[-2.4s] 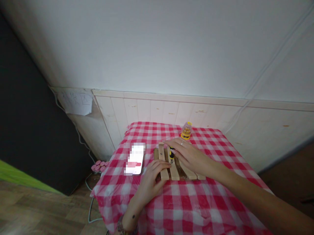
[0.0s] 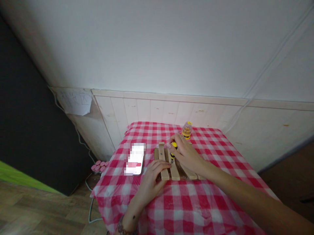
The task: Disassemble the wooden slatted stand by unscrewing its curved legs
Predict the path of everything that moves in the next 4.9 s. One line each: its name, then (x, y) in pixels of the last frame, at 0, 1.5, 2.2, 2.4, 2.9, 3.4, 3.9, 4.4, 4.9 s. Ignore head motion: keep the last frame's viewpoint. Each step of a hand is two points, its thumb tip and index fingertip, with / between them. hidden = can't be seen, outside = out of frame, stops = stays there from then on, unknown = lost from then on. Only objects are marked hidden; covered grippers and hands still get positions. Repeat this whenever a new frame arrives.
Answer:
right hand: (167, 143)/(170, 147) (169, 144)/(164, 143) (170, 151)/(164, 150) (170, 146)/(166, 147) (171, 146)/(168, 145) (172, 146)/(167, 139) (168, 145)/(167, 143) (174, 146)/(168, 145) (171, 145)/(169, 146)

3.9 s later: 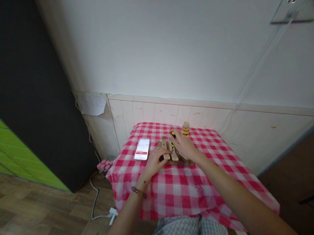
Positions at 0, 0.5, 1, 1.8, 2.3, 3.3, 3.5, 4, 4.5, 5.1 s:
left hand: (167, 157)/(172, 155) (168, 157)/(172, 154) (169, 158)/(172, 155) (168, 158)/(172, 155) (169, 157)/(172, 155) (170, 159)/(173, 154) (169, 160)/(173, 154) (167, 159)/(173, 155) (169, 159)/(173, 155) (172, 163)/(173, 155)
right hand: (169, 135)/(168, 135) (174, 135)/(169, 135) (171, 135)/(170, 136) (173, 135)/(168, 131) (170, 134)/(171, 136) (171, 134)/(169, 137) (170, 136)/(168, 136) (168, 134)/(170, 135) (174, 134)/(171, 135) (177, 135)/(175, 134)

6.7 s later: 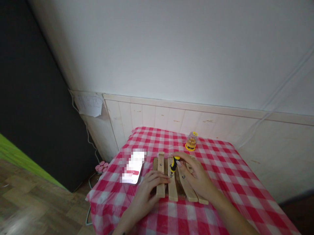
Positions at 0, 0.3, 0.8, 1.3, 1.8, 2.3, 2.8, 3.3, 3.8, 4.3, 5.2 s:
right hand: (177, 161)/(170, 156) (177, 160)/(174, 157) (176, 160)/(175, 145) (178, 162)/(170, 155) (175, 167)/(168, 163) (172, 161)/(171, 157) (179, 160)/(168, 153) (175, 164)/(167, 149) (179, 160)/(171, 154) (178, 160)/(170, 147) (176, 160)/(175, 160)

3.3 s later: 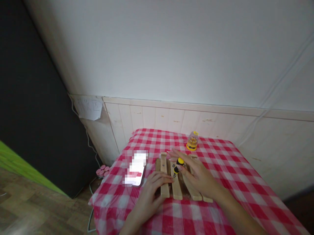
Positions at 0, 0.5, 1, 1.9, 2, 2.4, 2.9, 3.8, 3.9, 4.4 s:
right hand: (177, 164)/(169, 149) (182, 159)/(174, 155) (181, 160)/(172, 147) (179, 160)/(178, 160) (180, 158)/(179, 161) (182, 160)/(172, 156) (179, 163)/(174, 159) (178, 163)/(169, 155) (179, 163)/(171, 156) (181, 161)/(173, 144)

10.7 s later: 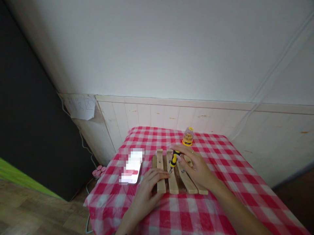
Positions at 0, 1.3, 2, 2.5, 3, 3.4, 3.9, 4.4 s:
yellow and black screwdriver: (175, 159) (177, 157) (178, 158) (177, 157) (176, 157) (177, 158) (166, 148) (163, 149)
left hand: (162, 186)/(171, 178) (160, 188)/(171, 178) (160, 189)/(170, 178) (161, 188)/(170, 178) (162, 187)/(171, 179) (162, 187)/(170, 177) (162, 184)/(160, 165) (161, 185)/(164, 171)
right hand: (178, 156)/(170, 148) (178, 154)/(177, 149) (176, 156)/(175, 151) (178, 155)/(175, 148) (178, 155)/(172, 149) (174, 154)/(174, 152) (166, 144)/(164, 142) (161, 145)/(159, 145)

